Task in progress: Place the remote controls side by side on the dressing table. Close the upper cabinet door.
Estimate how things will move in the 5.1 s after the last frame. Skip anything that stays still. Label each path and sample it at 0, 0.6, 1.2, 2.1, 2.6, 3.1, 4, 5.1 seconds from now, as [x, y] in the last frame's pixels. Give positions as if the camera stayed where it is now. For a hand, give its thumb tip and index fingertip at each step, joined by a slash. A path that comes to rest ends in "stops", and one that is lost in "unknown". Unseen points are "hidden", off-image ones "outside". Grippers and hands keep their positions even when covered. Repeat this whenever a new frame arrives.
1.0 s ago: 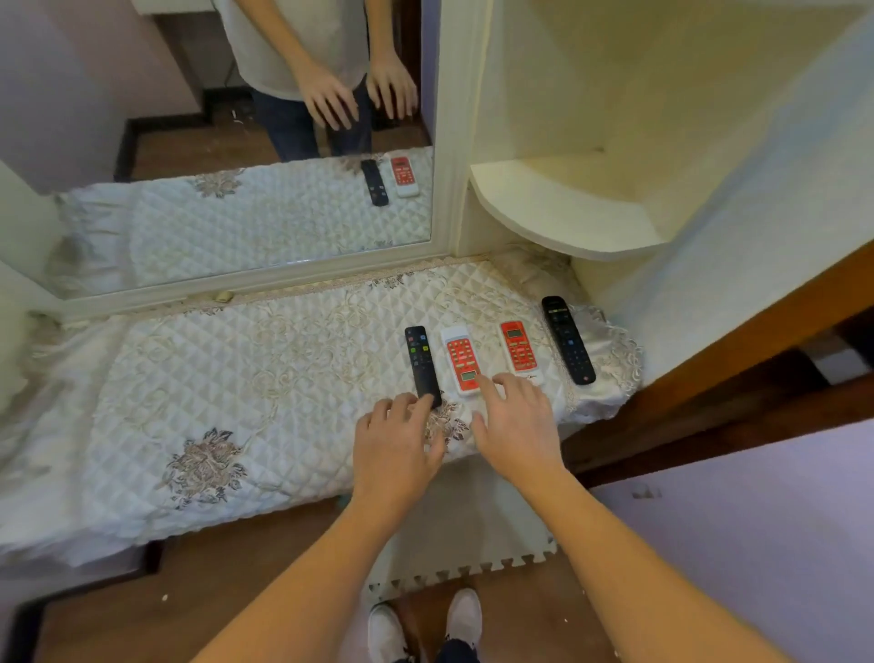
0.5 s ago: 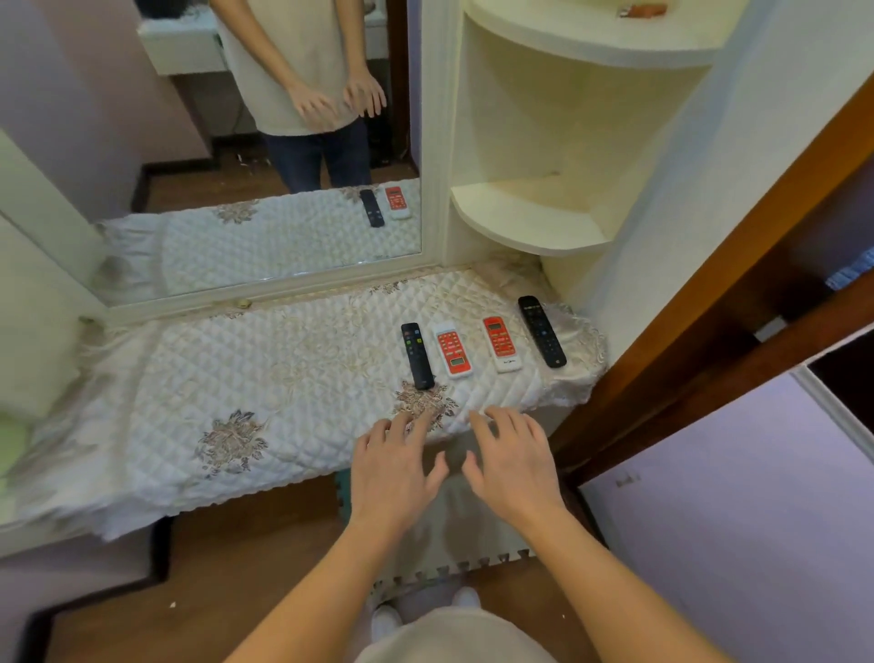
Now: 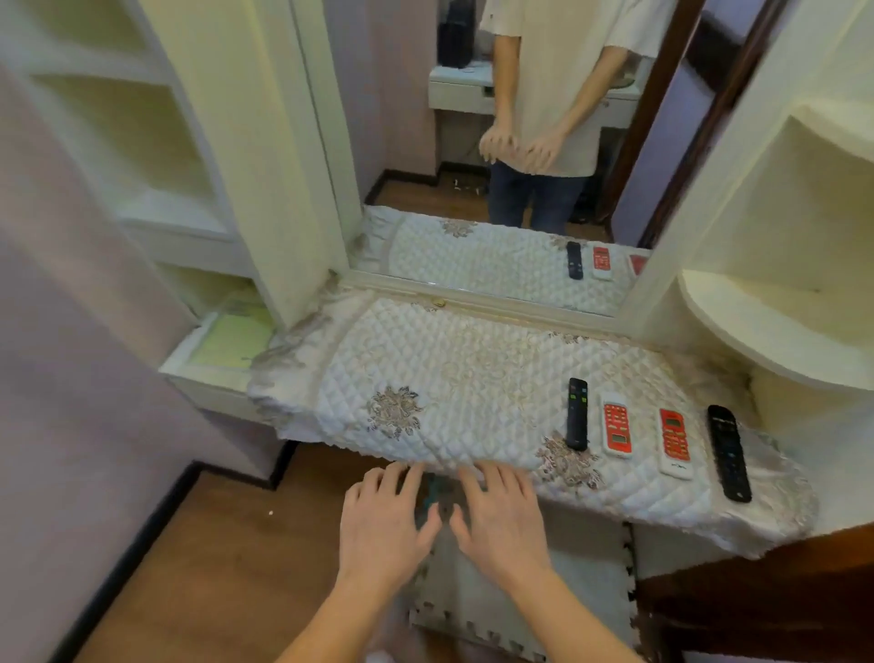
left hand: [433, 516]/[414, 483] outside outside unknown
right hand: [457, 522]/[467, 482] outside/[123, 621] outside unknown

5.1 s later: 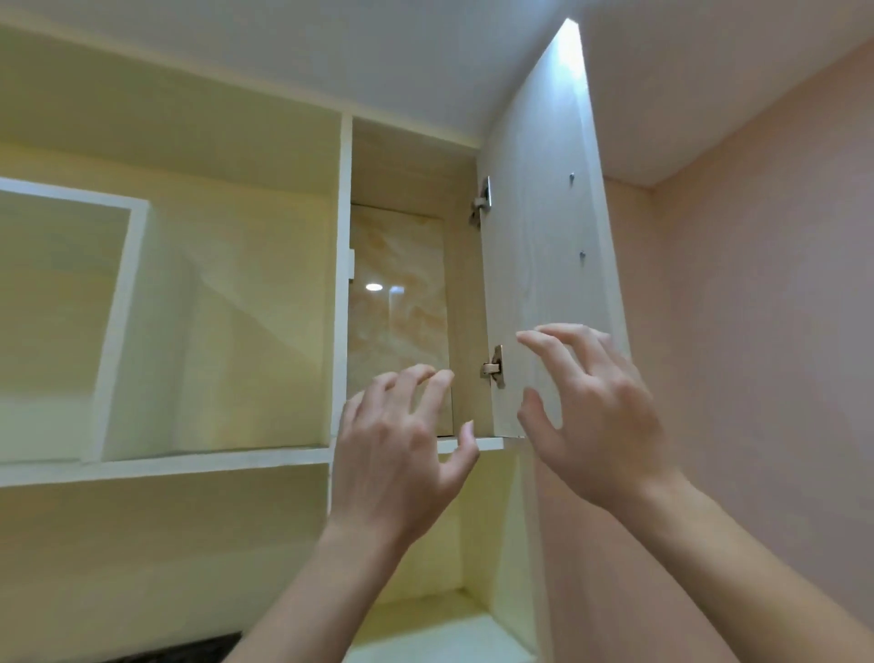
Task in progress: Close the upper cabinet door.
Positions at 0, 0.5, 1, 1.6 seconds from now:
white cabinet door with handle: [546, 253] [563, 248] [474, 251] [452, 289]
left hand: [465, 428]/[443, 385] [602, 419]/[592, 358] [480, 407]/[478, 341] [399, 417]/[398, 350]
right hand: [530, 391]/[527, 342] [657, 417]/[637, 353] [491, 402]/[481, 353] [424, 406]/[424, 356]

